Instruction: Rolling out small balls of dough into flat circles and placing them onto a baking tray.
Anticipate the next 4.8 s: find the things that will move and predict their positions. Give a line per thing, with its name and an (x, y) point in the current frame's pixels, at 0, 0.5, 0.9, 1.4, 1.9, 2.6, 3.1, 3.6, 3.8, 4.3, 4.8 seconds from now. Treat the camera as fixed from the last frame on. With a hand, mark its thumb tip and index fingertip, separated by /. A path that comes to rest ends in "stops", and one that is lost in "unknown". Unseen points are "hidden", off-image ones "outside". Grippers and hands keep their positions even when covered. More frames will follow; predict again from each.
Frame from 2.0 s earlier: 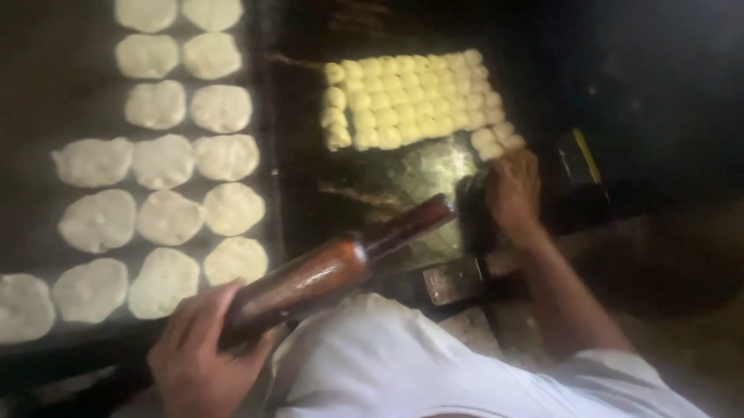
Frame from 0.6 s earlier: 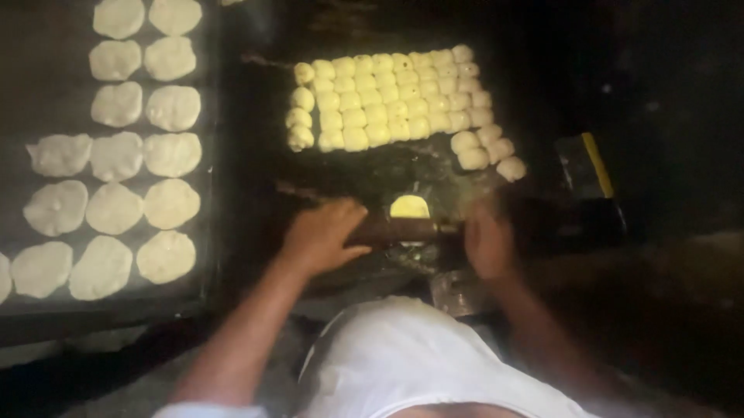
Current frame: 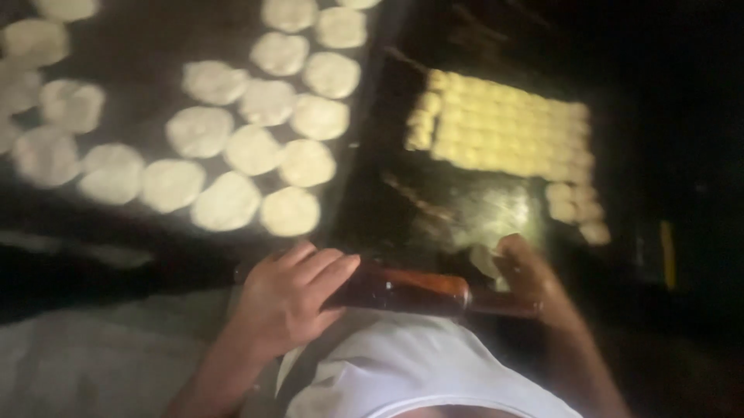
wooden rolling pin: (389, 289) (265, 296) (255, 279) (300, 272) (437, 251) (483, 255) (473, 253) (374, 285) (308, 279) (264, 283) (336, 258)
piece of dough: (486, 262) (210, 14) (250, 43) (241, 51) stops
piece of dough: hidden hidden hidden (484, 201) (499, 219) (520, 243) (520, 243) (481, 245) (324, 128) (253, 12) (253, 12)
left hand: (343, 318)/(355, 261) (235, 335)/(203, 283) (226, 316)/(193, 274) (256, 311)/(237, 267) (394, 283)/(390, 234) (457, 258)/(461, 222) (450, 264)/(471, 232) (325, 308)/(321, 257) (274, 312)/(251, 258) (225, 319)/(198, 279) (308, 281)/(287, 241)
right hand: (500, 251)/(499, 240) (243, 40)/(228, 16) (275, 80)/(259, 53) (465, 203)/(462, 190) (528, 244)/(538, 229) (569, 258)/(568, 251) (555, 264)/(552, 253) (498, 236)/(495, 232) (361, 111)/(363, 106) (375, 22)/(356, 11) (556, 215)/(559, 190)

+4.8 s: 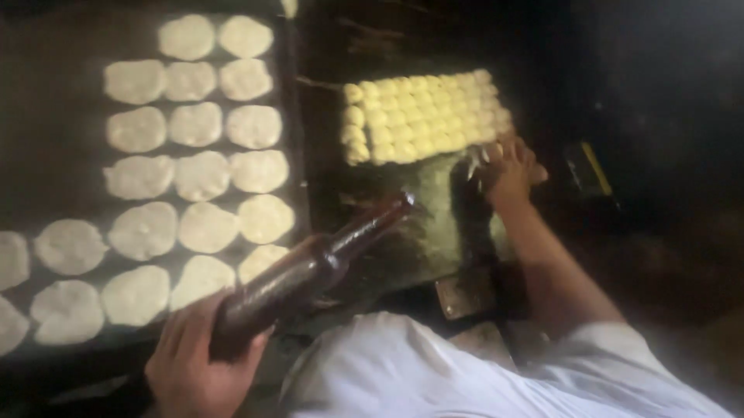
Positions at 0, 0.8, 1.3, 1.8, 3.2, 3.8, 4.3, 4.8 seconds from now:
wooden rolling pin: (282, 288) (378, 214) (411, 237) (387, 316) (280, 314) (386, 251) (419, 260) (411, 259)
piece of dough: (489, 154) (435, 224) (431, 237) (427, 247) (68, 53) stops
piece of dough: (502, 153) (502, 153) (502, 153) (502, 153) (505, 155) (449, 235) (448, 242) (448, 242)
left hand: (262, 320)/(226, 291) (364, 243)/(352, 207) (397, 239)/(385, 205) (343, 338)/(361, 289) (246, 369)/(218, 325) (359, 296)/(337, 254) (400, 282)/(394, 241) (392, 279)/(396, 242)
right hand: (486, 174)/(480, 151) (425, 266)/(424, 228) (494, 220)/(493, 215) (439, 239)/(438, 230) (494, 178)/(496, 170) (421, 263)/(449, 217) (500, 233)/(501, 223) (487, 244)/(489, 234)

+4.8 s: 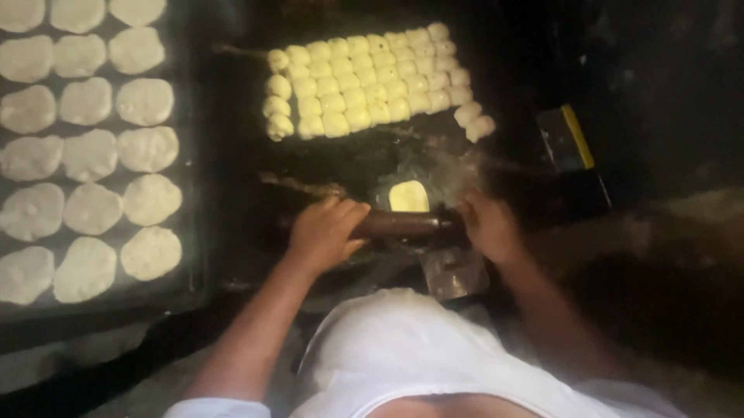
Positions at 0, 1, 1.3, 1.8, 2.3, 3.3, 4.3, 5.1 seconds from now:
wooden rolling pin: (384, 224) (31, 367) (43, 384) (81, 343) (165, 291) (351, 222) (222, 343) (74, 403)
piece of dough: (408, 199) outside outside stops
piece of dough: (468, 114) hidden hidden hidden (451, 122) (375, 232) (394, 224) outside
left hand: (363, 245)/(364, 207) outside outside (83, 394)/(23, 381) (167, 337)/(113, 313) (334, 240)/(317, 215) (200, 384)/(155, 340) outside
right hand: (466, 206)/(468, 195) outside outside outside (456, 148)/(455, 126) (426, 184)/(424, 182) (394, 203)/(389, 190) outside

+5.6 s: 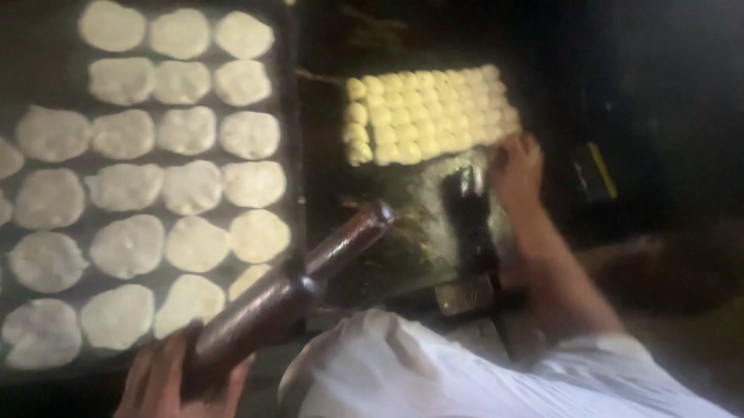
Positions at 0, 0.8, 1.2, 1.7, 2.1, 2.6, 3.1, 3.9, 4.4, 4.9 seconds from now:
wooden rolling pin: (262, 311) (387, 209) (409, 199) (406, 264) (276, 337) (143, 380) (135, 357) (355, 256) (377, 225) (412, 214)
piece of dough: (509, 139) (441, 226) (437, 221) (437, 236) (409, 232) outside outside stops
piece of dough: hidden (318, 157) (318, 157) (318, 157) (318, 157) hidden hidden (440, 223) (432, 243) (441, 242)
left hand: (234, 365)/(188, 328) (367, 244)/(346, 209) (403, 193)/(385, 173) (387, 279)/(405, 247) (240, 382)/(208, 334) outside/(63, 408) (123, 413)/(51, 393) (335, 299)/(301, 258) (361, 259)/(336, 228) (405, 204)/(387, 193)
right hand: (488, 152)/(494, 137) (431, 259)/(435, 223) (496, 180)/(493, 168) (452, 225)/(453, 215) (418, 218)/(419, 209) (68, 87)/(56, 75) (333, 80)/(329, 76) (425, 230)/(426, 215) (418, 285)/(425, 238) (489, 190)/(486, 186)

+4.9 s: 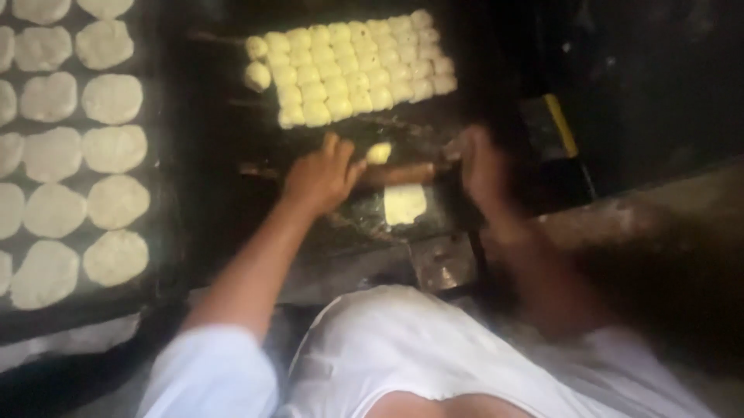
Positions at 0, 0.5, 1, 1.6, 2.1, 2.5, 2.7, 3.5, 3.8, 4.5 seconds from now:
wooden rolling pin: (374, 174) (368, 251) (171, 328) (77, 359) (132, 306) (273, 258) (316, 220) (348, 214) (350, 245) (229, 361)
piece of dough: (405, 203) (414, 208) (248, 187) outside hidden hidden hidden hidden hidden hidden
piece of dough: (379, 152) (379, 152) (379, 152) (379, 152) (379, 152) (389, 184) (395, 202) (376, 213) (376, 213) (320, 209)
left hand: (362, 164)/(346, 152) (356, 263)/(361, 233) (159, 371)/(87, 348) (80, 417)/(5, 402) (104, 354)/(33, 333) (237, 306)/(201, 261) (286, 267)/(257, 225) (330, 226)/(313, 193) (330, 268)/(336, 225) (202, 392)/(156, 340)
right hand: (460, 143)/(458, 139) (427, 202)/(424, 181) (265, 127)/(244, 111) outside (368, 117)/(357, 107) (416, 198)/(420, 192) (394, 221)/(406, 174) (438, 191)/(437, 184) (424, 212)/(422, 197) (346, 189)/(345, 166)

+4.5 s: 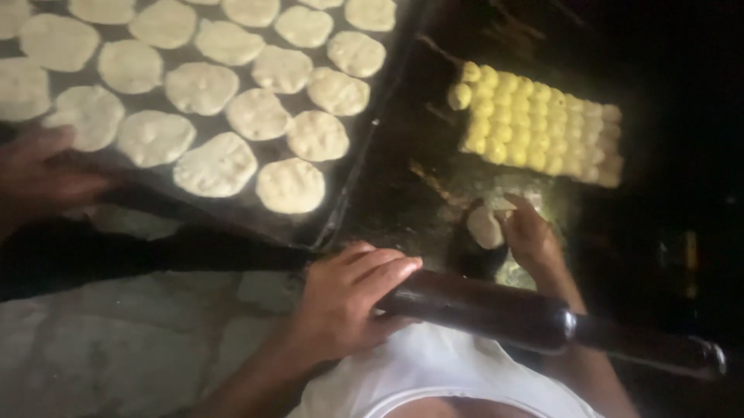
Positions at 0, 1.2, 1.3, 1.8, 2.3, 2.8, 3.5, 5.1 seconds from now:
wooden rolling pin: (465, 307) (273, 259) (245, 232) outside (9, 177) (45, 158) (35, 145) outside
metal baking tray: hidden (194, 53) (204, 44) outside outside outside outside outside
piece of dough: (486, 224) hidden hidden hidden hidden (372, 207) (372, 207) (132, 191)
left hand: (415, 319)/(417, 261) (250, 293)/(216, 245) (232, 283)/(196, 244) (38, 294)/(41, 278) (51, 218)/(40, 218) (70, 208)/(48, 194) (65, 194)/(48, 178) outside
right hand: (502, 219)/(508, 199) (358, 105)/(384, 69) (371, 92)/(393, 57) (279, 34)/outside (84, 74)/outside (313, 75)/(330, 3) (224, 96)/(223, 39) (218, 165)/(202, 155)

